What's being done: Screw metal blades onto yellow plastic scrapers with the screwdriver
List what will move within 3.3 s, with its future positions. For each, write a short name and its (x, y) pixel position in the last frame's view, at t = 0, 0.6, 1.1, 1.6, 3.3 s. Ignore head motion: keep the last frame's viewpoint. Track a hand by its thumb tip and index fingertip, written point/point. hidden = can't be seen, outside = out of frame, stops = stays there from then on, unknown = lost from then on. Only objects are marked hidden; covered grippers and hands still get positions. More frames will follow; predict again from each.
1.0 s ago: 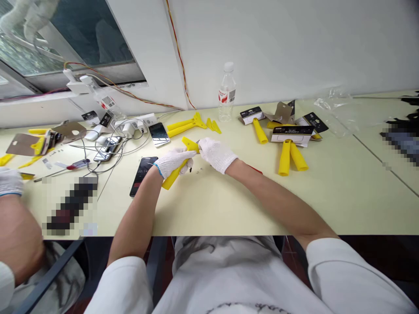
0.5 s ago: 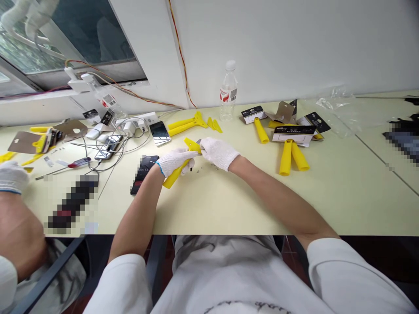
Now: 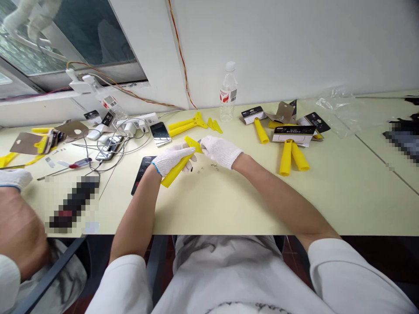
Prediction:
yellow plastic scraper body: hidden (190, 147) (176, 141) (176, 139) (191, 119)
small yellow clamp plate: (194, 144) (201, 149) (197, 150) (195, 149) (222, 129)
right hand: (205, 147)/(204, 149) (202, 141)/(207, 142) (213, 159)/(210, 162) (201, 151)/(204, 146) (252, 131)/(256, 118)

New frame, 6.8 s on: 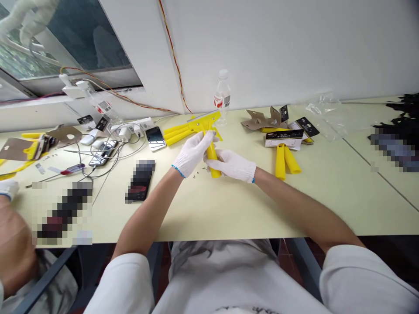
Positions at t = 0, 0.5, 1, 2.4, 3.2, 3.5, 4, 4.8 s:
yellow scraper with blade: (209, 140) (180, 150) (182, 151) stops
red-handled screwdriver: (234, 165) (234, 164) (234, 156) (229, 162) stops
left hand: (212, 128)/(211, 136) (187, 144)/(184, 140) (189, 149)/(186, 142) (188, 153)/(189, 146) stops
right hand: (203, 163)/(207, 165) (234, 166)/(238, 167) (230, 156)/(234, 162) (223, 162)/(235, 170) (224, 164)/(235, 167) (224, 164)/(236, 171) (226, 159)/(233, 174) (224, 164)/(234, 172)

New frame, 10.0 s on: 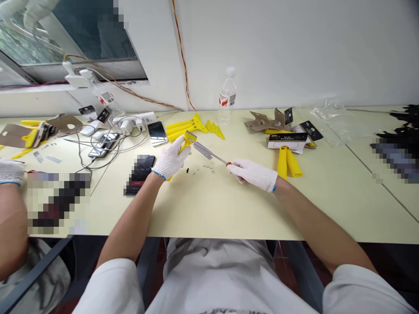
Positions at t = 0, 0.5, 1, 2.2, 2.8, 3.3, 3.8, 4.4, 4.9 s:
yellow scraper with blade: (183, 147) (183, 147) (184, 148) (184, 147) (184, 148) (185, 148) (184, 148) (182, 148) (188, 156)
red-handled screwdriver: (228, 164) (228, 165) (230, 164) (229, 166) (229, 166) (230, 166) (230, 165) (234, 159) (237, 156)
left hand: (189, 149)/(190, 143) (189, 149)/(190, 144) (189, 149)/(191, 144) (189, 150)/(190, 148) (188, 149)/(190, 147) (189, 150)/(190, 148) (189, 149)/(189, 147) (188, 149)/(189, 142) (197, 152)/(197, 144)
right hand: (223, 167)/(232, 175) (222, 166)/(232, 173) (225, 161)/(231, 173) (224, 164)/(232, 174) (222, 168)/(233, 174) (226, 161)/(232, 176) (225, 161)/(233, 175) (231, 163)/(238, 164) (238, 158)/(241, 158)

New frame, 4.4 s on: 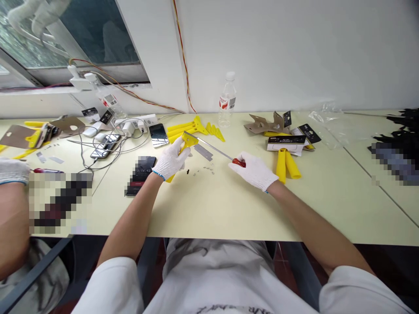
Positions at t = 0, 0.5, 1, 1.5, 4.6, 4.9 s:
yellow scraper with blade: (183, 149) (189, 158) (192, 160) (193, 161) (191, 162) (189, 160)
red-handled screwdriver: (234, 160) (237, 158) (219, 179) stops
left hand: (189, 150)/(190, 144) (198, 153)/(197, 146) (203, 156)/(202, 152) (203, 159)/(203, 158) (205, 157)/(204, 159) (199, 151)/(198, 149)
right hand: (231, 164)/(238, 166) (238, 160)/(241, 160) (202, 150)/(201, 150) (206, 152)/(204, 155) unknown

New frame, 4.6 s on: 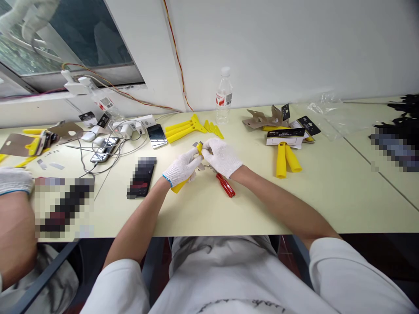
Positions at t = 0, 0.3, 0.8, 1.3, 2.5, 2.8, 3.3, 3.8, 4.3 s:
yellow scraper with blade: (191, 161) (188, 159) (186, 157) stops
red-handled screwdriver: (218, 175) (218, 175) (227, 174) (236, 156) (232, 162) stops
left hand: (204, 156)/(203, 157) (198, 150)/(197, 148) (194, 148)/(195, 146) (194, 146)/(191, 143) (194, 146)/(191, 144) (191, 149)/(191, 146) (191, 149)/(190, 149) stops

